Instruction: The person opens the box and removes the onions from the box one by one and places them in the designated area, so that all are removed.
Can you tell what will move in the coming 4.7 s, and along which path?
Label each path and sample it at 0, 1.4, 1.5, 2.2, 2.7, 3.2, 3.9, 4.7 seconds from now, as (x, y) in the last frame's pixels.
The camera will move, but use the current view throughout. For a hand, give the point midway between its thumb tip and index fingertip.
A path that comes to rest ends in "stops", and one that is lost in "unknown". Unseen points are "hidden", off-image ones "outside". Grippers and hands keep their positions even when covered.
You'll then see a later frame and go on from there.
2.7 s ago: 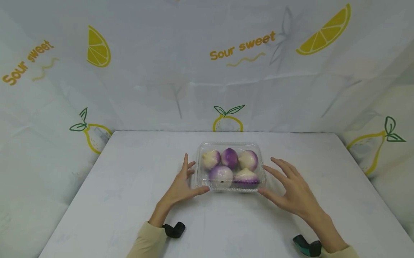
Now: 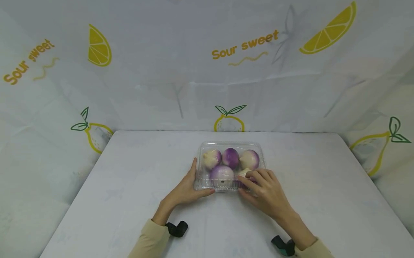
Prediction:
right hand: (244, 185) (226, 182) (226, 182) (226, 182) (226, 183) (226, 183) (225, 182) (228, 181)

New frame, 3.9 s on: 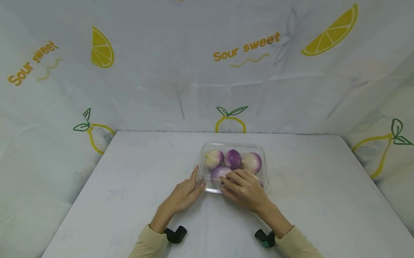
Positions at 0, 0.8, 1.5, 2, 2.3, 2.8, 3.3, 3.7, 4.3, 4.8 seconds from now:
clear plastic clamshell box: (233, 168) (235, 168) (235, 170) (234, 176) (233, 180) (232, 182) (231, 182) (231, 181) stops
left hand: (205, 175) (205, 177) (206, 176) (209, 178) (210, 181) (209, 184) stops
right hand: (226, 183) (229, 182) (227, 184) (225, 188) (223, 189) (225, 188) (244, 168) (261, 153) (274, 140) (265, 148)

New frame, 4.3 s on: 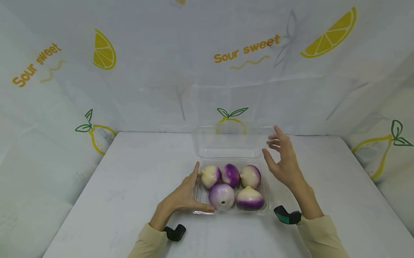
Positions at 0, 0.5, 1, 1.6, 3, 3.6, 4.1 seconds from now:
right hand: (274, 141) (266, 149) (266, 153) (266, 159) (258, 184) (253, 202) (252, 206)

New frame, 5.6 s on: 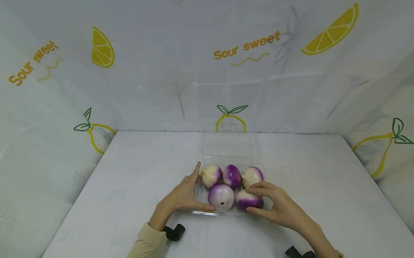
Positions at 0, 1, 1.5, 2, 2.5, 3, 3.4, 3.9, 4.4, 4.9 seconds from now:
purple onion with cream top: (249, 201) (273, 180) (287, 175) (288, 178) (287, 181) (286, 178) (288, 176) (287, 175) stops
right hand: (252, 203) (281, 178) (297, 172) (296, 175) (294, 176) (293, 176) stops

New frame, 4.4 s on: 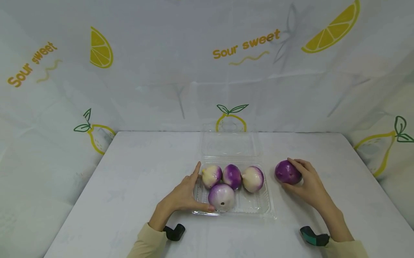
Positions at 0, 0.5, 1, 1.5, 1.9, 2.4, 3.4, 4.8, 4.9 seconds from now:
right hand: (292, 174) (291, 175) (293, 175) (291, 172) (282, 172) (261, 182) (234, 198) (227, 202) (226, 202)

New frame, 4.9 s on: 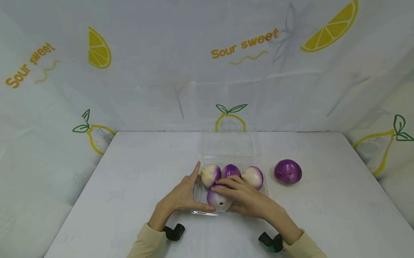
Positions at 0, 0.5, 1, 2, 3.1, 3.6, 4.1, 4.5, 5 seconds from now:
large pale lilac onion: (220, 198) (219, 196) (222, 191) (229, 187) (255, 174) (274, 169) (290, 166) (300, 165) (313, 166)
right hand: (226, 202) (225, 200) (229, 194) (233, 189) (261, 177) (281, 173) (297, 171) (308, 170) (320, 169)

